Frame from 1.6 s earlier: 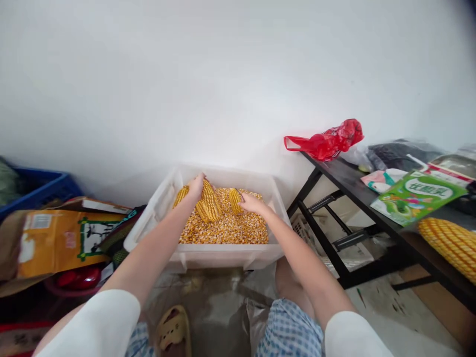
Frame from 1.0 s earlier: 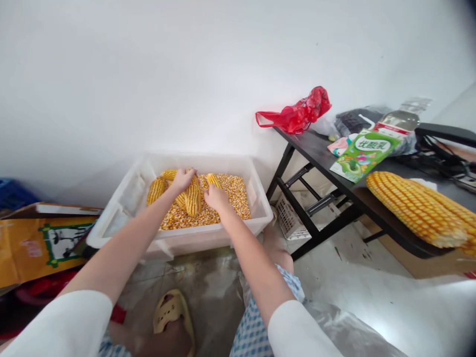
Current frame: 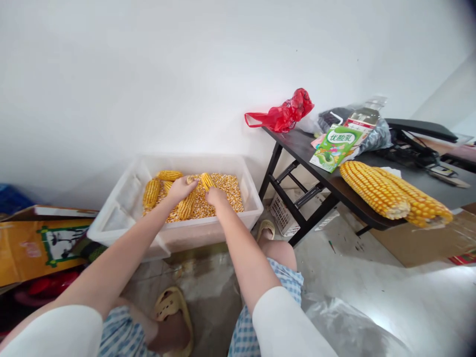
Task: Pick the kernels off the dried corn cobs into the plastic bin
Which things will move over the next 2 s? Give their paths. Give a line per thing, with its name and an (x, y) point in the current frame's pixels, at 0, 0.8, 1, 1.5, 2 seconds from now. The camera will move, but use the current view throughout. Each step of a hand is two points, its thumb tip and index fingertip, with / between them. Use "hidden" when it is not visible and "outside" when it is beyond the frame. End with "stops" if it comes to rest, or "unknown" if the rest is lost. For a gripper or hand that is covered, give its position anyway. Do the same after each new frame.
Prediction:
right hand: (206, 193)/(210, 194) (198, 186)/(199, 186) stops

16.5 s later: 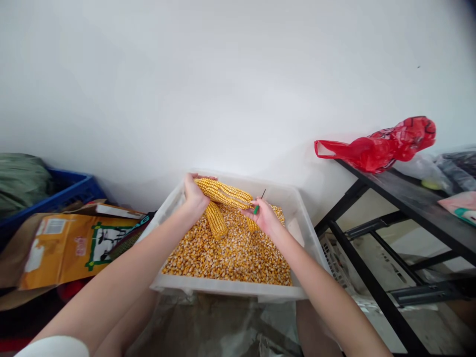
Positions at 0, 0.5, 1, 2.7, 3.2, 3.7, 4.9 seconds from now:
dried yellow corn cob: (225, 194) (227, 200) (225, 209) (230, 228) stops
small green-handled awl: (259, 204) (256, 210) (260, 198) (247, 221) (247, 221) hidden hidden
left hand: (197, 175)/(201, 177) (203, 177)/(209, 181) (215, 180)/(218, 184) (234, 195)/(242, 206) (234, 195)/(242, 208) (232, 195)/(236, 206) (237, 199)/(240, 210)
right hand: (253, 203)/(258, 202) (250, 210)/(255, 207) (253, 199)/(256, 206) (243, 222)/(247, 229) (243, 222)/(246, 229) (241, 223)/(243, 227) (242, 226)/(244, 232)

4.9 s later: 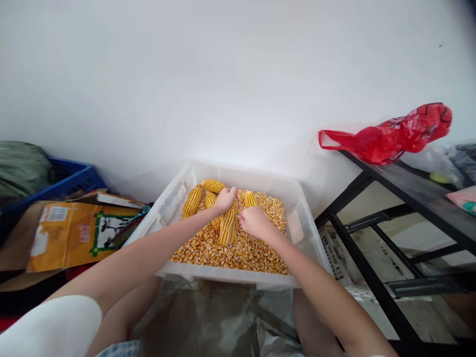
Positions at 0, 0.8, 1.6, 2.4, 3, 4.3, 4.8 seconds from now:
left hand: (236, 190)/(239, 201) (236, 190)/(240, 203) (240, 192)/(243, 207) (237, 188)/(242, 199) (235, 189)/(241, 202) (246, 188)/(244, 203) (243, 187)/(242, 202)

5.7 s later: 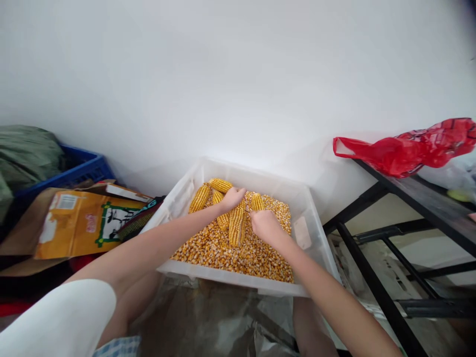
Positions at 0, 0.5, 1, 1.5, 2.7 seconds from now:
dried yellow corn cob: (237, 222) (237, 222) (239, 224) (241, 225) (234, 232)
left hand: (244, 190)/(245, 200) (246, 191)/(247, 202) (251, 193)/(251, 205) (255, 196)/(254, 208) (250, 219)/(243, 199)
right hand: (253, 219)/(252, 220) (254, 222)/(250, 220) (256, 223)/(255, 223) (258, 221)/(261, 229) (256, 231)/(253, 222)

